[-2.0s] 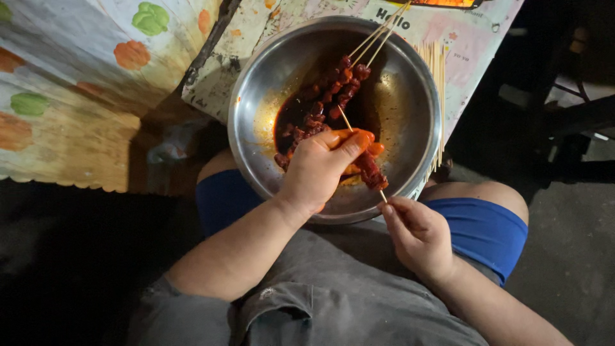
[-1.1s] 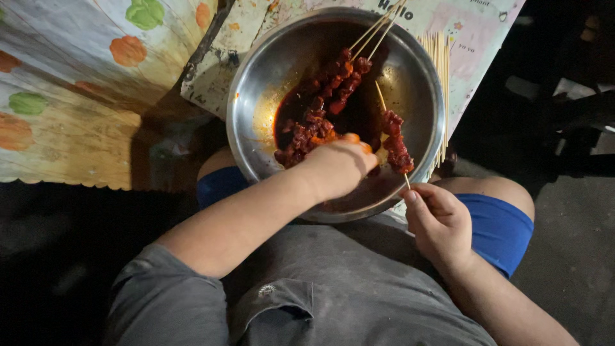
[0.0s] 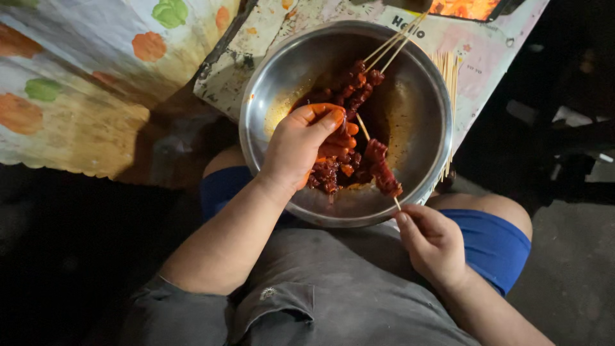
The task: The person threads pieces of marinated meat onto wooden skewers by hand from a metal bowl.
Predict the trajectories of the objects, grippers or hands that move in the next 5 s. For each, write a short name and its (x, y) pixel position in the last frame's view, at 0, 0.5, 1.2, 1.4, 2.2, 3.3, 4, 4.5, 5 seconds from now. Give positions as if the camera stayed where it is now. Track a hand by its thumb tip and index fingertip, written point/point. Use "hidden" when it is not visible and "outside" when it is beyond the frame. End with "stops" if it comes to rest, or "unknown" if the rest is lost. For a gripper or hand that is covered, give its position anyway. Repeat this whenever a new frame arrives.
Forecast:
wooden skewer with meat: (380, 166) (370, 173) (369, 174) (372, 172) (374, 175) (374, 173) (376, 159) (373, 159) (425, 94)
dark red meat piece: (338, 125) (341, 125) (342, 126) (350, 131) (357, 137) (352, 141) (362, 127) (358, 128) hidden
left hand: (334, 112)/(343, 111) (336, 111)/(343, 106) (329, 113)/(338, 102) (340, 118)/(348, 114) (351, 133)/(353, 125) (359, 144)/(359, 132) (386, 175)/(387, 141) (389, 185)/(390, 142) (322, 178)/(330, 156)
right hand: (401, 218)/(394, 209) (393, 224)/(390, 215) (394, 224)/(391, 214) (396, 222)/(393, 213) (396, 224)/(396, 214) (398, 225)/(395, 214) (400, 216)/(393, 208) (401, 217)/(396, 205) (491, 97)/(484, 93)

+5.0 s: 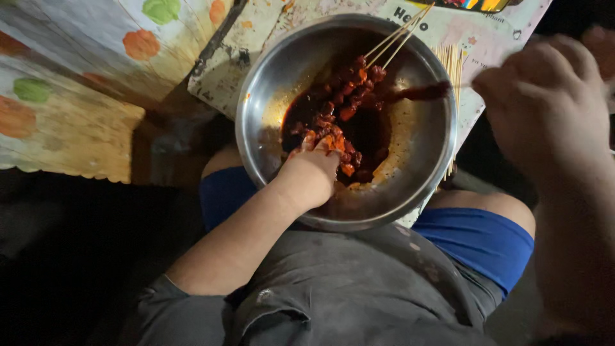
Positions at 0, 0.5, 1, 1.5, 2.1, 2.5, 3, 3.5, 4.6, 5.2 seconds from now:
wooden skewer with meat: (428, 91) (381, 80) stops
wooden skewer: hidden hidden hidden hidden hidden (491, 115) (409, 152) (425, 144) (384, 160) (365, 175)
left hand: (323, 178)/(331, 156) (332, 182)/(338, 148) (335, 189)/(337, 146) (337, 188)/(337, 149) (339, 186)/(341, 145) (340, 183)/(339, 154) (337, 193)/(342, 160) (330, 154)/(329, 148) (317, 119)/(333, 118) (325, 114)/(336, 109)
right hand: (497, 94)/(490, 90) (412, 53)/(404, 50) (478, 147)/(487, 145) (457, 130)/(462, 128) (469, 117)/(469, 122) (490, 142)/(483, 140) (440, 216)/(432, 206) (456, 210)/(440, 205) (404, 214)/(400, 209) (391, 223)/(392, 216)

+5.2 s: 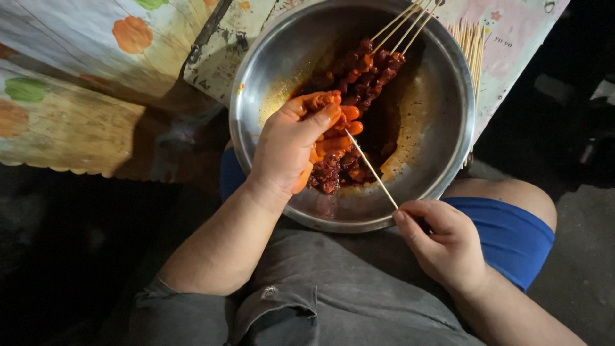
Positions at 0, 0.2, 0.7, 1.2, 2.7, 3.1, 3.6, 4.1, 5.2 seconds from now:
wooden skewer: (371, 169) (370, 168) (369, 168) (371, 168) (372, 167) (377, 166) (388, 155) (390, 152) (379, 159)
orange-red meat piece: (332, 115) (332, 116) (333, 120) (345, 131) (360, 150) (370, 149) (395, 170) (395, 165) (383, 171)
left hand: (326, 105)/(339, 99) (335, 113)/(348, 106) (338, 120)/(351, 113) (350, 131)/(368, 133) (355, 136)/(368, 135) (360, 137)/(382, 133) (379, 168)/(395, 135) (319, 134)/(319, 128) (323, 117)/(331, 109)
right hand: (398, 220)/(400, 212) (397, 221)/(397, 212) (396, 223)/(397, 214) (394, 221)/(399, 212) (395, 218)/(397, 209) (397, 221)/(399, 212) (403, 210)/(406, 206) (409, 209)/(409, 201) (403, 212)/(403, 206)

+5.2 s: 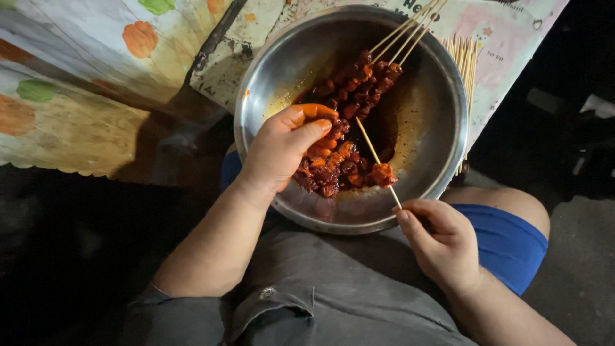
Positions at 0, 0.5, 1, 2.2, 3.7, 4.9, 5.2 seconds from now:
wooden skewer: (379, 163) (365, 171) (365, 170) (370, 171) (371, 172) (377, 170) (378, 165)
orange-red meat piece: (382, 175) (372, 183) (373, 183) (379, 183) (380, 188) (384, 188) (386, 183)
dark red meat piece: (332, 130) (331, 121) (333, 122) (342, 132) (351, 133) (377, 170) (382, 169)
left hand: (325, 121)/(333, 114) (320, 109)/(331, 107) (324, 110)/(335, 102) (330, 119)/(342, 111) (319, 117)/(349, 110) (376, 157)/(396, 156) (379, 163)/(389, 155)
right hand: (402, 216)/(401, 210) (391, 222)/(392, 214) (391, 222)/(391, 215) (397, 218)/(399, 212) (402, 224)/(398, 221) (401, 220)/(397, 216) (401, 218)/(399, 213)

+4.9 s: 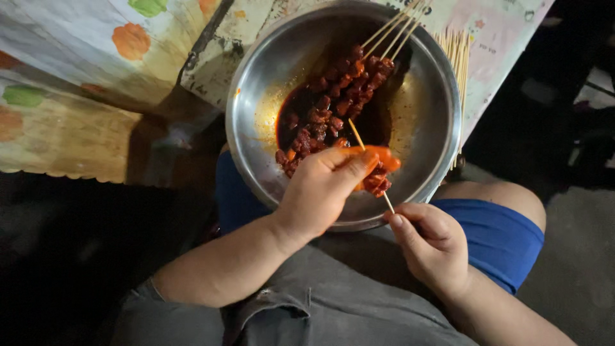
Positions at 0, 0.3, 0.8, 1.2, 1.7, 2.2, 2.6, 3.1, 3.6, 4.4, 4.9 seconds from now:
wooden skewer: (372, 167) (373, 163) (413, 143) (414, 146) (406, 145) (377, 161) (379, 162) (370, 168) (370, 165) (372, 170) (377, 166)
orange-red meat piece: (379, 185) (381, 181) (414, 160) (415, 165) (407, 162) (383, 176) (384, 176) (377, 183) (379, 182) (380, 189) (382, 182)
dark red meat piece: (371, 168) (376, 167) (412, 138) (413, 143) (406, 141) (375, 158) (377, 158) (369, 167) (370, 166) (372, 172) (378, 165)
dark red meat piece: hidden hidden hidden hidden (343, 113) (335, 119) (335, 119) (335, 116) (342, 122) (359, 144) (366, 145)
left hand: (369, 155)/(389, 154) (373, 161)/(383, 152) (361, 148)/(358, 131) (389, 153)/(386, 153) (341, 116)/(351, 110) (331, 112)/(345, 113) (329, 112)/(341, 108) (320, 101)/(340, 96) (333, 114)/(350, 107) (349, 133)/(372, 132) (359, 145)/(375, 132)
right hand: (396, 217)/(392, 214) (396, 215)/(394, 210) (427, 204)/(417, 198) (427, 206)/(419, 201) (420, 203)/(412, 198) (401, 216)/(397, 207) (404, 216)/(400, 206) (397, 219)/(396, 212) (397, 216)/(394, 209) (394, 219)/(393, 210) (398, 215)/(394, 212)

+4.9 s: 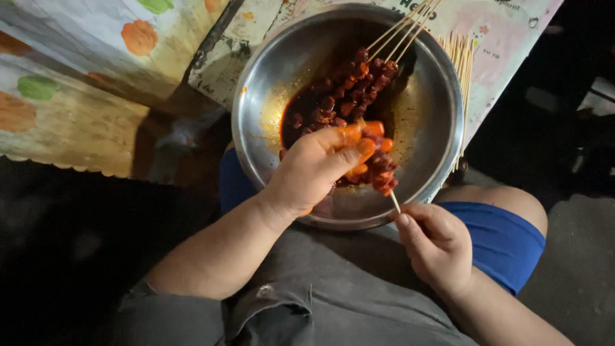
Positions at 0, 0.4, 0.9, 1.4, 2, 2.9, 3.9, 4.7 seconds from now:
wooden skewer: (381, 166) (377, 151) (379, 148) (374, 160) (375, 157) (376, 160) (380, 155) (386, 154)
orange-red meat piece: (385, 183) (382, 160) (388, 172) (384, 185) (386, 184) (385, 184) (390, 181) (393, 179)
dark red meat piece: (381, 165) (374, 140) (374, 136) (370, 149) (378, 161) (376, 161) (381, 157) (387, 155)
dark red meat piece: (370, 144) (364, 117) (365, 112) (362, 123) (359, 122) (367, 136) (373, 133) (377, 131)
left hand: (363, 145)/(380, 132) (384, 154)/(397, 154) (394, 174)/(405, 171) (368, 142)/(377, 146) (342, 117)/(365, 116) (340, 129)/(352, 112) (305, 146)/(300, 143) (323, 128)/(334, 118)

